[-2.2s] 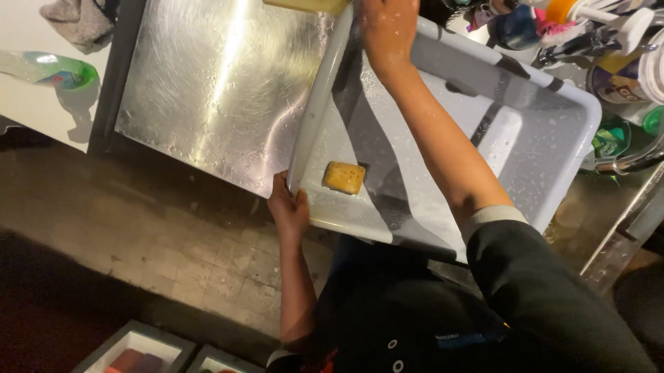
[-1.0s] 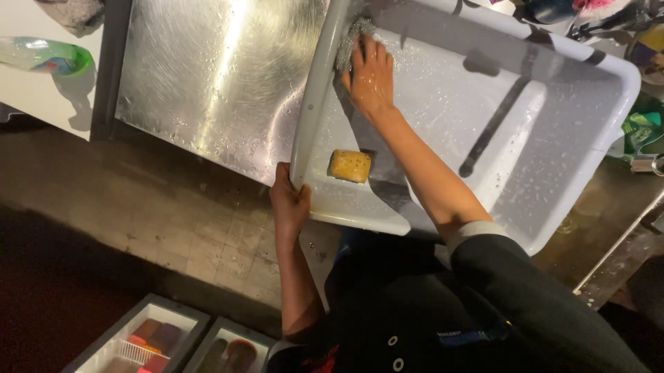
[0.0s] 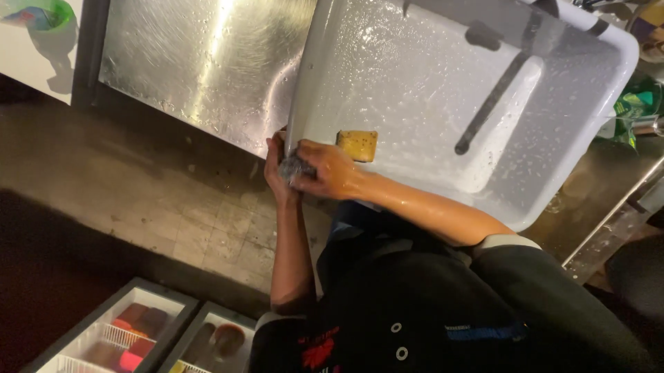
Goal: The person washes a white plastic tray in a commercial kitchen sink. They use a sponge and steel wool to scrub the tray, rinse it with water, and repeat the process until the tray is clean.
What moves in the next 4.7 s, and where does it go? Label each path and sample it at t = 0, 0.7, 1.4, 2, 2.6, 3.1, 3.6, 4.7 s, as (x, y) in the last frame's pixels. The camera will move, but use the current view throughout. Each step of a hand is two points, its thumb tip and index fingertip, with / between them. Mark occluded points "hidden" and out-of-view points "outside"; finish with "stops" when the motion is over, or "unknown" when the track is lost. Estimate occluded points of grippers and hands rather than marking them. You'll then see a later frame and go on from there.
white plastic tray: (451, 104) (451, 104) (446, 100) (439, 110) (442, 107) (441, 121) (441, 128) (434, 130)
steel wool scrubber: (296, 169) (307, 99) (374, 178) (429, 183) (418, 177) (490, 142) (480, 178) (434, 222)
left hand: (267, 138)/(290, 134) (279, 140)/(290, 144) (305, 141)/(291, 148) (296, 158)/(286, 157) (296, 163)/(285, 165) (293, 159)/(282, 161) (293, 159)/(282, 164) (297, 163)/(283, 160)
right hand: (299, 184)/(302, 168) (309, 129)/(316, 108) (374, 188)/(386, 187) (422, 188)/(431, 189) (407, 185)/(418, 184) (486, 168)/(499, 154) (488, 184)/(489, 172) (430, 242)/(435, 228)

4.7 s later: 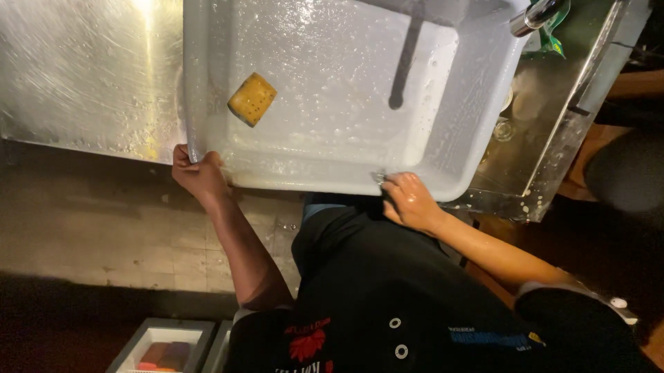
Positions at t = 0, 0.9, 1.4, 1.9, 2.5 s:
white plastic tray: (348, 88) (355, 74) (353, 77) (347, 76) (355, 76)
yellow sponge: (252, 99) (371, 77) outside hidden hidden
steel wool scrubber: (382, 180) (417, 89) (494, 3) outside hidden
left hand: (218, 161)/(201, 161) (220, 160)/(205, 158) (214, 163)/(197, 166) (214, 162)/(200, 166) (229, 173)/(207, 164)
right hand: (382, 201)/(383, 186) (382, 87)/(383, 79) outside outside (440, 14)/(449, 37)

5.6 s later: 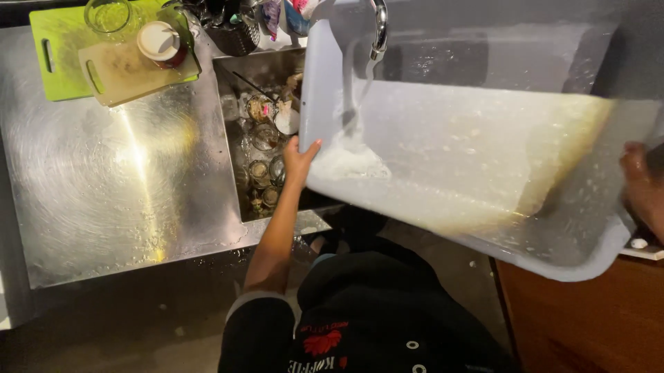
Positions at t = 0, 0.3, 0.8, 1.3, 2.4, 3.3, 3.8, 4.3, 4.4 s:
white plastic tray: (477, 140) (402, 130) (269, 158) (309, 113) (313, 149) (302, 167) (299, 164) (333, 172) (386, 161)
left hand: (320, 142)/(311, 139) (261, 179)/(254, 160) (211, 248)/(178, 258) outside (244, 254)/(222, 235) (249, 283)/(231, 282) (257, 281)/(239, 281) (249, 287)/(232, 273) (274, 254)/(264, 234)
right hand: (633, 144)/(623, 152) (534, 139)/(560, 117) (371, 121)/(373, 104) (301, 131)/(300, 126) (403, 113)/(411, 92) (369, 19)/(337, 32) (379, 36)/(373, 38) (425, 127)/(440, 115) (493, 139)/(504, 130)

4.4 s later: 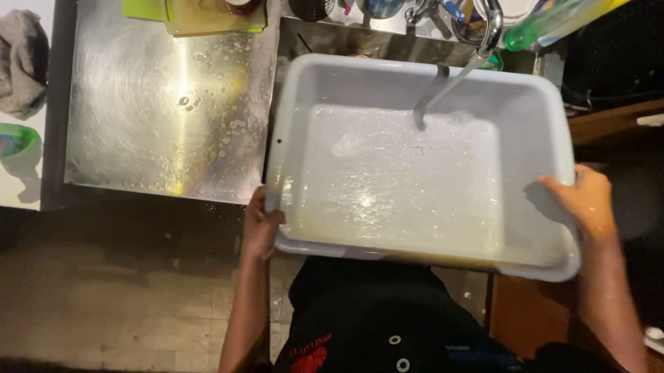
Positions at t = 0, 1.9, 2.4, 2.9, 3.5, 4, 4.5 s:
white plastic tray: (417, 166) (543, 204) (620, 221) (598, 215) (425, 147) (334, 108) (330, 97)
left hand: (280, 222)/(276, 200) (381, 152)/(376, 140) (457, 114)/(436, 100) (432, 108)/(429, 106) (281, 144)/(258, 105) (238, 188)/(219, 173) (250, 186)/(233, 182)
right hand: (537, 177)/(552, 172) (652, 322)/outside outside outside (543, 198)/(566, 192) (453, 104)/(469, 94) (464, 33)/(443, 50)

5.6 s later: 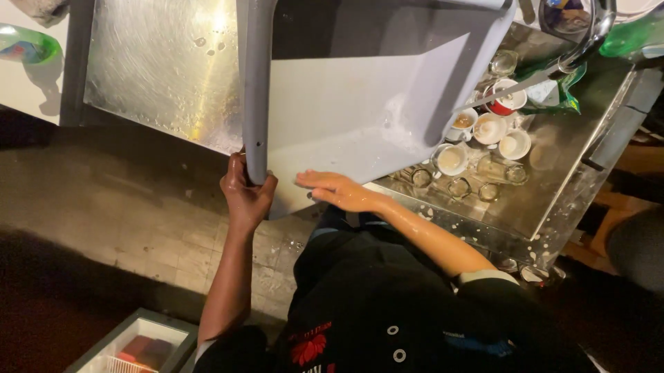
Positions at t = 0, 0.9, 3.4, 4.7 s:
white plastic tray: (363, 93) (329, 95) (534, 182) (502, 130)
left hand: (267, 175)/(254, 165) (243, 195)/(215, 188) (344, 138)/(347, 113) (355, 107)/(341, 94)
right hand: (312, 194)/(297, 181) (479, 73)/(496, 73) outside (600, 217)/(611, 231)

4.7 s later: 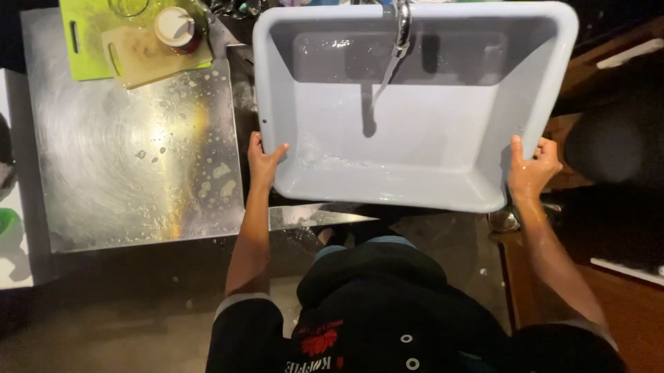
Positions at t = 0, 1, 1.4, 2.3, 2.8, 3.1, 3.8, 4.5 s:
white plastic tray: (405, 109) (315, 117) (317, 112) (320, 111) (322, 109) (319, 105) (316, 109) (326, 122)
left hand: (287, 145)/(271, 141) (242, 206)/(226, 210) (248, 206)/(230, 209) (248, 204)/(233, 208) (248, 205)/(234, 209) (245, 206)/(232, 209) (247, 202)/(230, 207) (221, 199)/(210, 214)
right hand: (516, 137)/(531, 143) (348, 148)/(353, 146) (352, 152)/(355, 148) (366, 69)/(365, 62) (360, 72)/(363, 58) (360, 64)/(374, 57) (340, 103)/(352, 86) (445, 111)/(462, 97)

